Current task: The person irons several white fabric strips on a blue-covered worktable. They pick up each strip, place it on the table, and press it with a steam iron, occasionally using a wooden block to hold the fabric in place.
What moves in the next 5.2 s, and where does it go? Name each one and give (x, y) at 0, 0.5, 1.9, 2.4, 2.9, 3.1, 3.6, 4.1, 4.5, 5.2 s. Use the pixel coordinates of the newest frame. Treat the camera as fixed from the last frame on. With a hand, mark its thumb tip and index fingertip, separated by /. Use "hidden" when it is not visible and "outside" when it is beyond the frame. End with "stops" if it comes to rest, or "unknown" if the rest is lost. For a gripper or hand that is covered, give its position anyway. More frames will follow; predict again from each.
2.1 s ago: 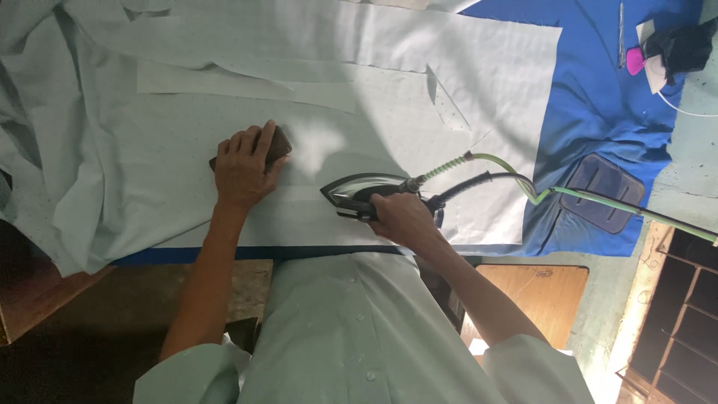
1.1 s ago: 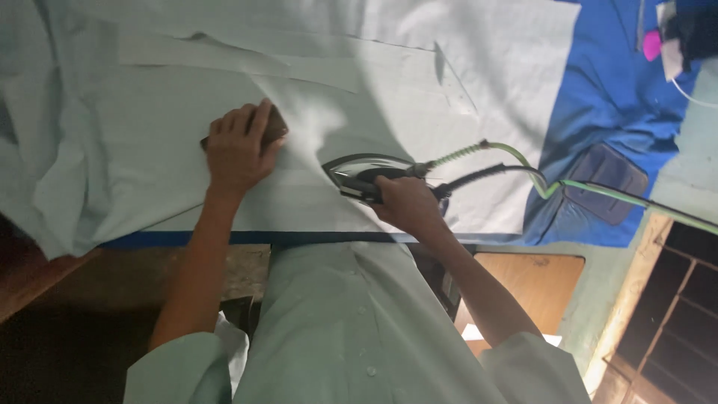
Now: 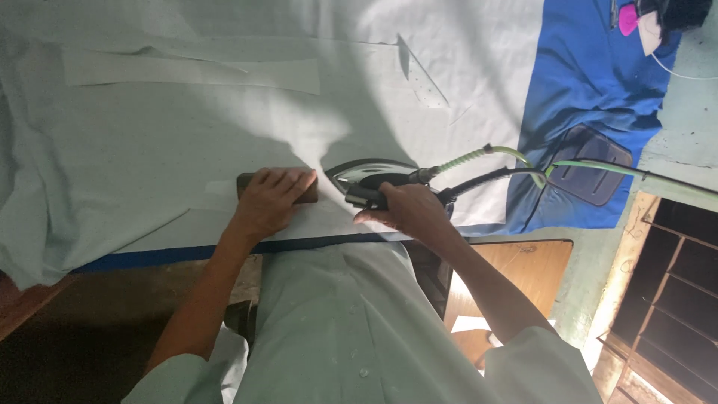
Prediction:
black and steel steam iron: (381, 185) (412, 177) (407, 180) (403, 181) (399, 183) (397, 185) (397, 185) (398, 185) (397, 182) (403, 186)
brown wooden block: (277, 187) (304, 178) (281, 156) (279, 158) (280, 159) (279, 161) (279, 163) (149, 153) stops
narrow white fabric strip: (202, 58) (202, 58) (202, 58) (202, 58) (202, 58) (202, 58) (202, 58) (202, 58) (226, 53) (275, 188)
left hand: (301, 205)/(314, 174) (334, 191)/(336, 163) (322, 163)/(306, 128) (321, 164)/(304, 129) (315, 165)/(304, 132) (315, 166)/(302, 132) (311, 168)/(304, 136) (207, 154)/(183, 117) (194, 68)/(201, 50) (261, 156)/(262, 140)
right hand: (356, 220)/(388, 204) (395, 190)/(416, 187) (392, 195)/(401, 191) (391, 194)/(399, 191) (394, 198)/(398, 190) (395, 200)/(397, 189) (397, 202)/(400, 191) (394, 202)/(399, 191) (395, 202)/(400, 192) (335, 217)/(336, 166)

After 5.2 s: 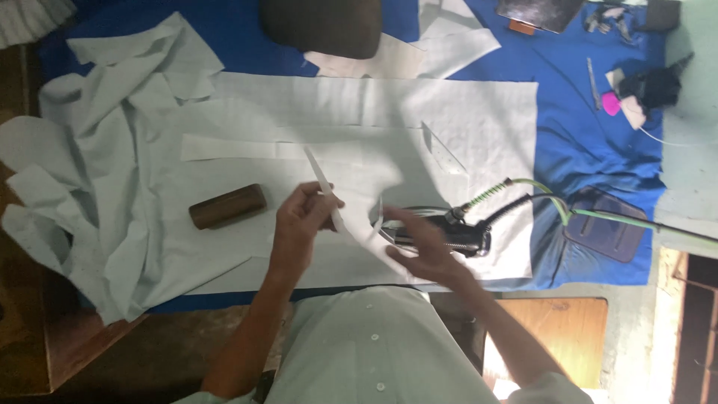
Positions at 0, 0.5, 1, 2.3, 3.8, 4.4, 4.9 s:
narrow white fabric strip: (339, 222) (358, 234) (403, 253) (448, 258) (362, 250) (327, 245) (357, 264)
left hand: (331, 198)/(331, 188) (340, 217)/(346, 221) (372, 231)/(374, 233) (424, 216)/(420, 206) (300, 240)/(298, 246) (270, 243)/(273, 245) (358, 280)/(358, 254)
right hand: (382, 250)/(383, 209) (415, 280)/(408, 284) (471, 303)/(463, 310) (476, 327)/(459, 327) (443, 259)/(439, 261) (411, 260)/(407, 263) (396, 267)/(389, 274)

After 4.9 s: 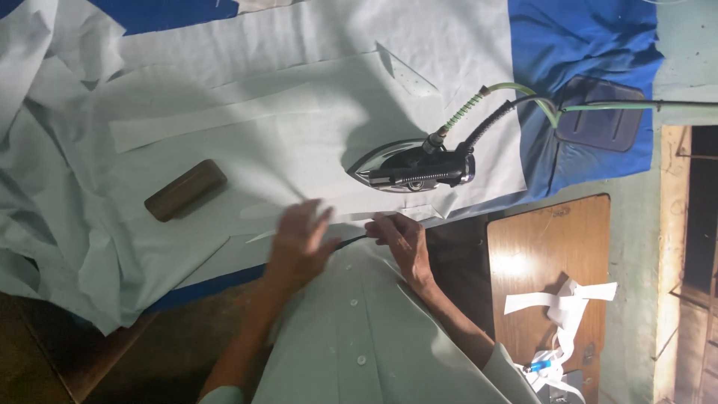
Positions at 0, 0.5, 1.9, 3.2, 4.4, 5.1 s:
black and steel steam iron: (413, 167) (413, 167) (413, 167) (430, 162) (449, 157) (591, 118)
brown wooden block: (185, 190) (185, 190) (185, 190) (207, 175) (354, 183) (429, 163)
narrow white fabric strip: (331, 221) (326, 242) (297, 213) stops
left hand: (339, 237)/(331, 210) (357, 224)/(369, 216) (196, 204)/(183, 202) (238, 162)/(209, 140) (380, 195)/(382, 166) (448, 175)/(454, 149)
right hand: (375, 214)/(371, 223) (369, 214)/(371, 209) (402, 192)/(413, 176) (411, 195)/(433, 173) (425, 173)/(447, 168) (610, 74)/(595, 112)

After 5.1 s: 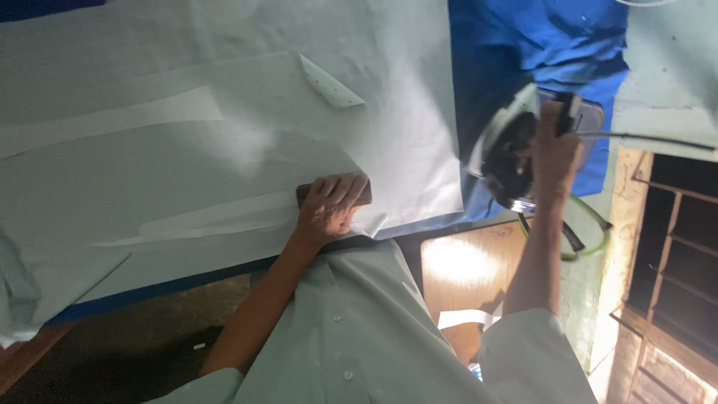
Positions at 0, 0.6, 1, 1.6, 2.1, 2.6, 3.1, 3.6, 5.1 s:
brown wooden block: (334, 193) (348, 186) (232, 103) stops
narrow white fabric strip: (208, 233) (208, 233) (208, 233) (243, 236) (267, 226) (271, 200) (268, 200) (264, 199) (247, 207)
left hand: (361, 204)/(366, 176) (357, 191)/(375, 177) (224, 219)/(222, 207) (256, 246)/(259, 242) (232, 239)/(231, 242) (213, 213)/(210, 221) (212, 210)/(207, 218) (208, 211)/(204, 216) (309, 226)/(305, 208)
right hand: (545, 103)/(533, 140) (572, 96)/(580, 106) (365, 232)/(359, 226) (268, 260)/(276, 244) (327, 215)/(325, 219) (343, 193)/(349, 191) (341, 193)/(348, 191) (327, 205)/(332, 193) (347, 206)/(358, 190)

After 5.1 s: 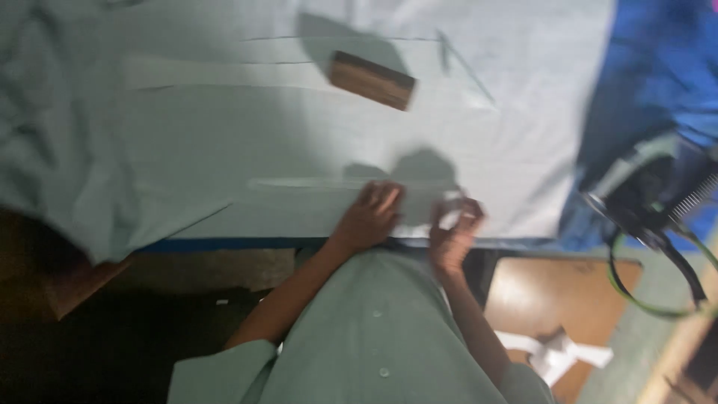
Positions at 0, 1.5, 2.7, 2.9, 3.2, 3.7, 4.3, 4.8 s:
black and steel steam iron: (651, 191) (636, 194) (448, 201) (439, 199) (428, 197) (415, 195) (405, 197) (388, 195)
left hand: (399, 216)/(400, 197) (398, 216)/(405, 190) (370, 210)/(368, 185) (337, 208)/(331, 186) (330, 206)/(325, 184) (326, 205)/(323, 185) (310, 205)/(304, 187) (307, 205)/(302, 187)
right hand: (443, 205)/(463, 192) (644, 169)/(638, 191) (444, 224)/(453, 220) (437, 225)/(444, 217) (429, 223)/(434, 213) (415, 219)/(421, 212) (403, 218)/(412, 213) (388, 216)/(395, 210)

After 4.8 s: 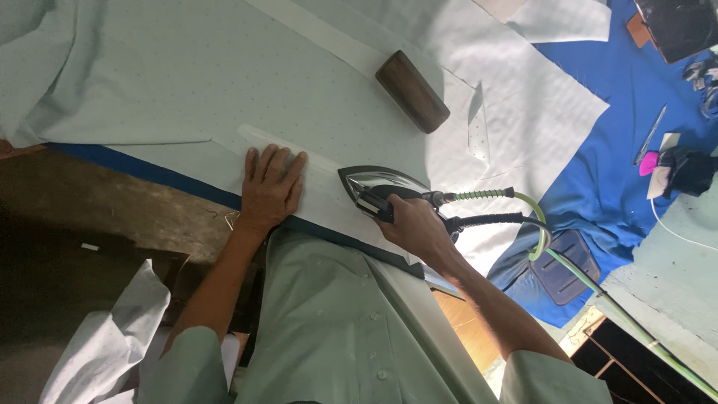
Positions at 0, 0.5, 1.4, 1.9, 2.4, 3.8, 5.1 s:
black and steel steam iron: (390, 199) (379, 193) (345, 177) (325, 171) (326, 168) (355, 179) (333, 171)
left hand: (300, 175)/(306, 155) (265, 165)/(267, 145) (249, 157)/(250, 136) (240, 153)/(242, 132) (251, 132)/(222, 122) outside outside
right hand: (382, 218)/(389, 214) (368, 214)/(378, 212) (334, 198)/(346, 199) (312, 191)/(326, 191) (319, 190)/(329, 189) (350, 201)/(355, 185) (320, 206)/(333, 194)

